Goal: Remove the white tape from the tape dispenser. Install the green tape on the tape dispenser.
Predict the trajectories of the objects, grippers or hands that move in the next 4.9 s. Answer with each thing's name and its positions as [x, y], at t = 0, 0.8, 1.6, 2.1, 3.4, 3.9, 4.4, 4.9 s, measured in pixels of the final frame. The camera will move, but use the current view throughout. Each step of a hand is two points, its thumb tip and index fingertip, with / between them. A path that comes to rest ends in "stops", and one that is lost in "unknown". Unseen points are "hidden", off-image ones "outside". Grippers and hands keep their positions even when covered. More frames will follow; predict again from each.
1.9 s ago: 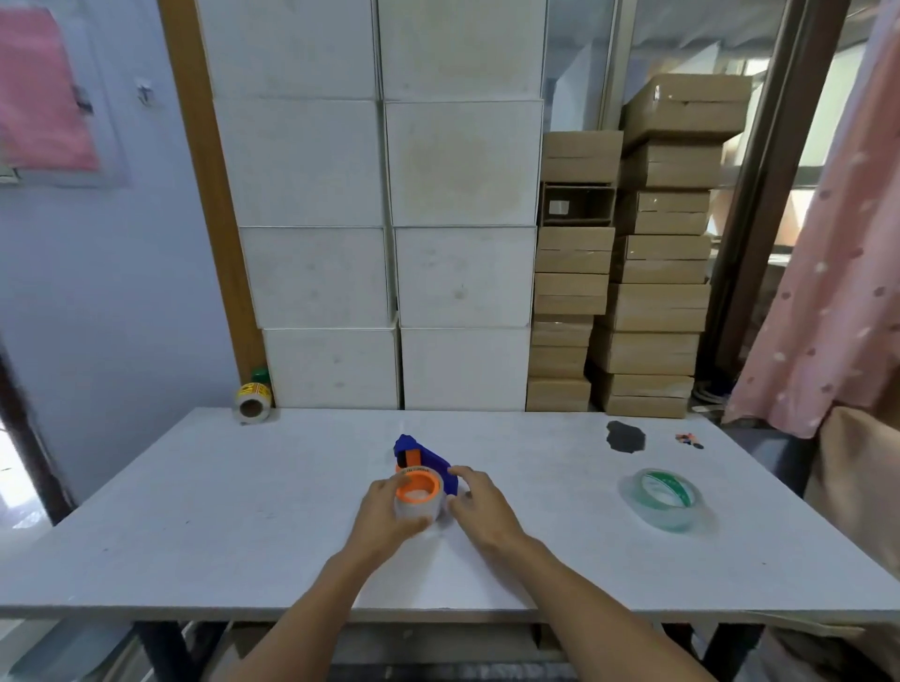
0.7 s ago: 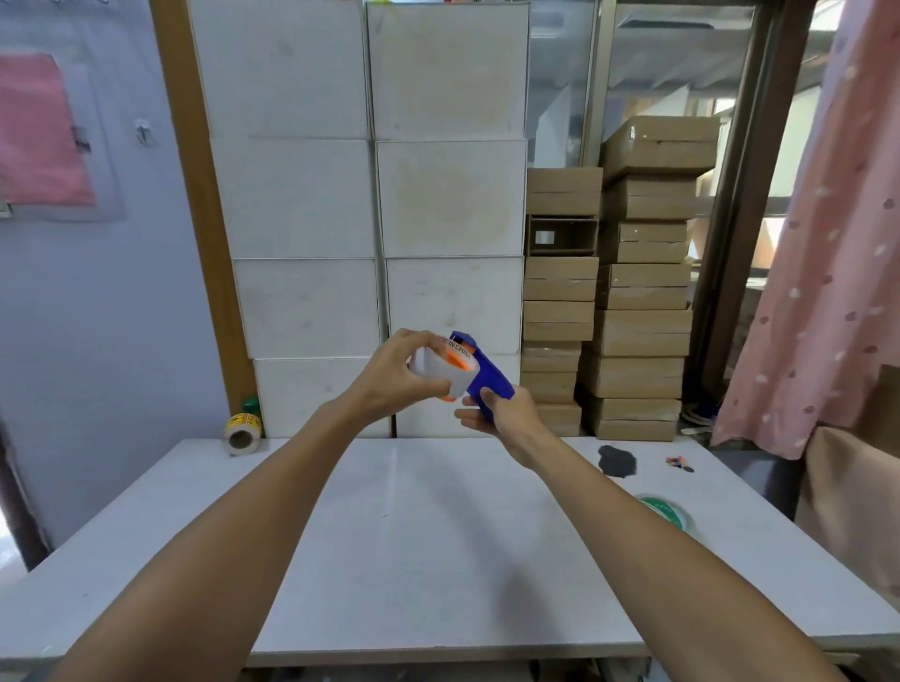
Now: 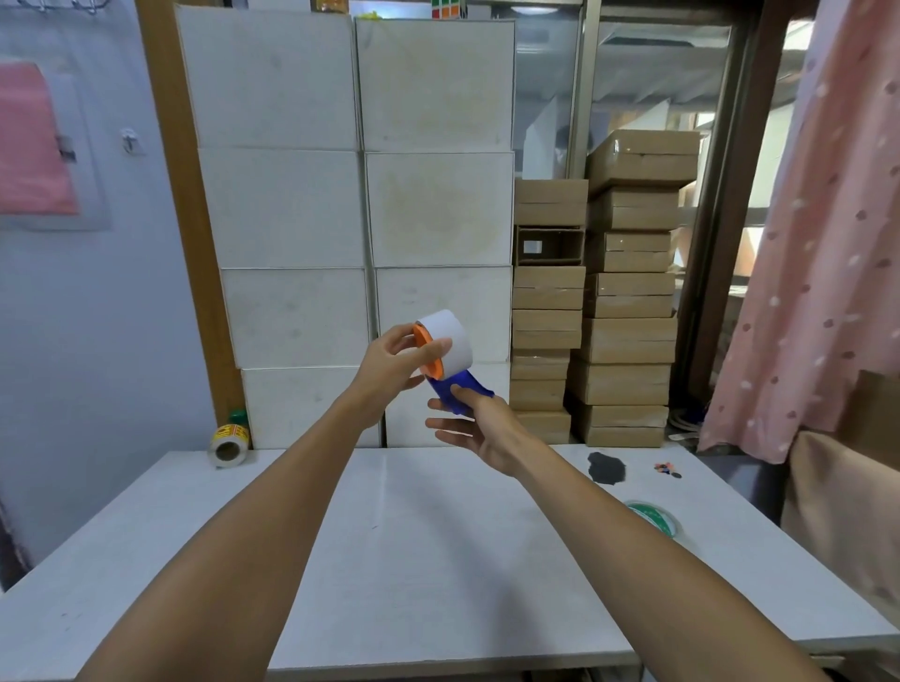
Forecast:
blue and orange tape dispenser: [449, 374] [447, 385] [453, 389] [445, 386] [444, 402] [452, 407] [457, 408] [461, 418]
white tape roll: [446, 342] [451, 354] [469, 361] [540, 495] [546, 527] stops
green tape roll: [651, 520] [651, 520] [651, 520] [651, 520] [631, 519] [540, 418] [481, 389] [476, 384]
left hand: [443, 342]/[429, 329] [456, 364]/[437, 331] [454, 376]/[437, 353] [442, 375]/[426, 351] [440, 390]/[424, 362] [455, 395]/[435, 363] [459, 397]/[441, 361] [478, 382]/[471, 354]
right hand: [452, 389]/[443, 388] [460, 338]/[447, 357] [471, 345]/[471, 356] [523, 509]/[556, 482] [607, 532]/[653, 493] [533, 414]/[551, 402] [474, 375]/[476, 375] [465, 371]/[467, 372]

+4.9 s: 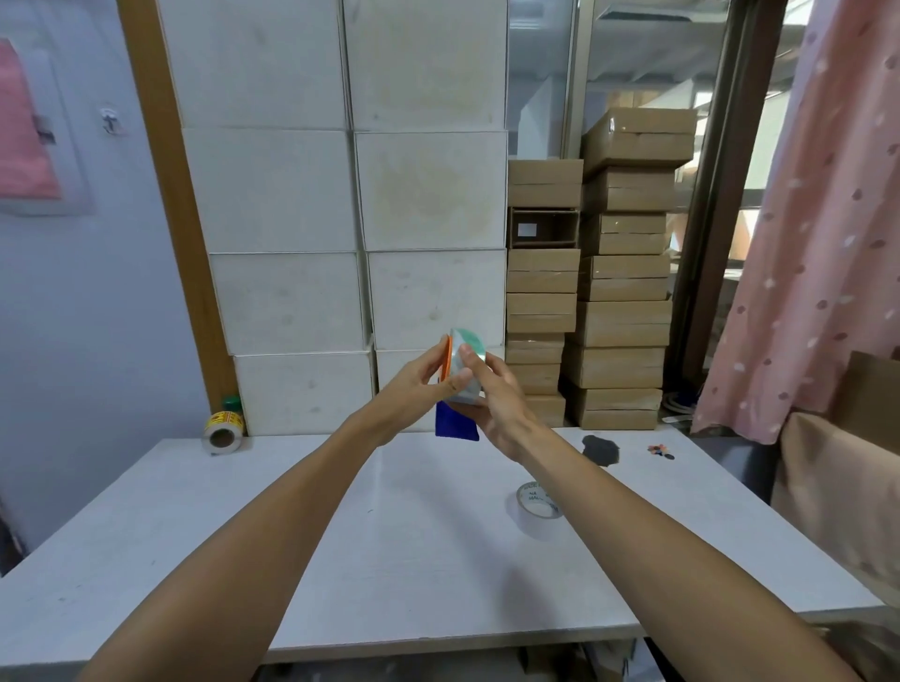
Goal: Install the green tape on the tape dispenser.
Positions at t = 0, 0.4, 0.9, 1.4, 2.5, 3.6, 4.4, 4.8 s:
blue and orange tape dispenser: [454, 401] [460, 389] [457, 384] [457, 388] [451, 379] [435, 384] [444, 379] [447, 368]
green tape roll: [467, 364] [456, 357] [461, 364] [458, 369] [430, 362] [410, 365] [420, 363] [421, 355]
left hand: [470, 365]/[464, 338] [459, 363]/[468, 363] [467, 373]/[472, 364] [459, 381]/[469, 372] [436, 375]/[433, 354] [411, 350]/[416, 350] [425, 347]/[425, 344] [428, 341]/[424, 342]
right hand: [458, 354]/[461, 356] [467, 333]/[452, 348] [481, 340]/[451, 356] [474, 326]/[468, 346] [482, 311]/[486, 328] [537, 366]/[548, 373] [494, 440]/[492, 442] [436, 407]/[434, 412]

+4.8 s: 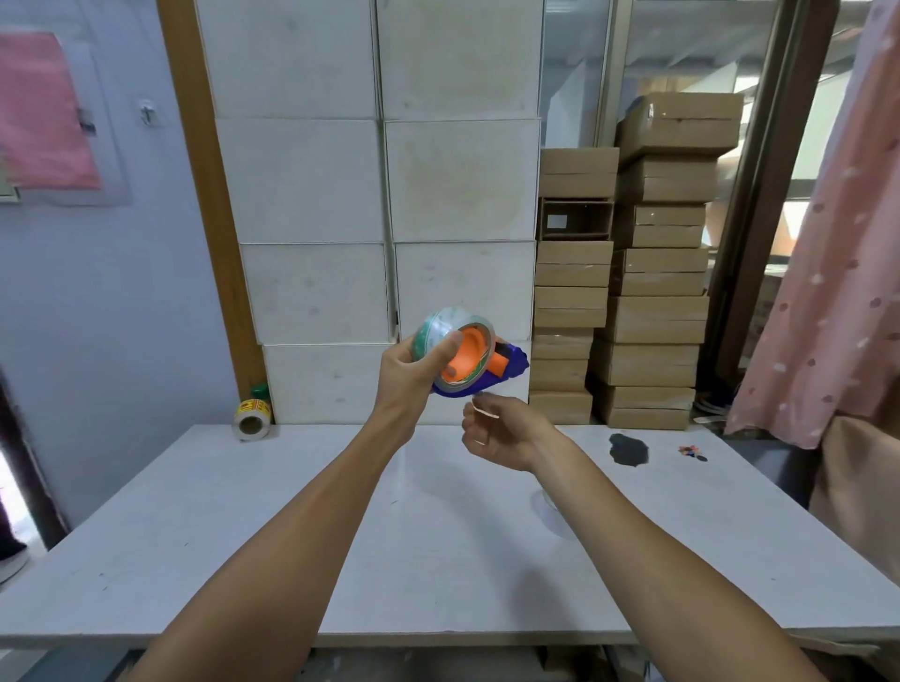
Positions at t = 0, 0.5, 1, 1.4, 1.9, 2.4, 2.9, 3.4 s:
blue and orange tape dispenser: [478, 361] [479, 365] [479, 350] [479, 357] [469, 368] [464, 445] [473, 489] [470, 499]
green tape roll: [454, 347] [454, 354] [456, 339] [453, 345] [446, 371] [445, 449] [457, 496] [455, 506]
left hand: [460, 333]/[455, 334] [459, 346]/[456, 344] [462, 334]/[452, 326] [462, 340]/[458, 335] [454, 368]/[454, 370] [443, 437]/[441, 451] [455, 489]/[432, 496] [454, 495]/[423, 502]
right hand: [465, 400]/[462, 405] [472, 380]/[471, 386] [455, 380]/[451, 375] [471, 366]/[453, 381] [470, 368]/[476, 398] [468, 439]/[472, 464] [478, 486]/[499, 509] [478, 494]/[502, 516]

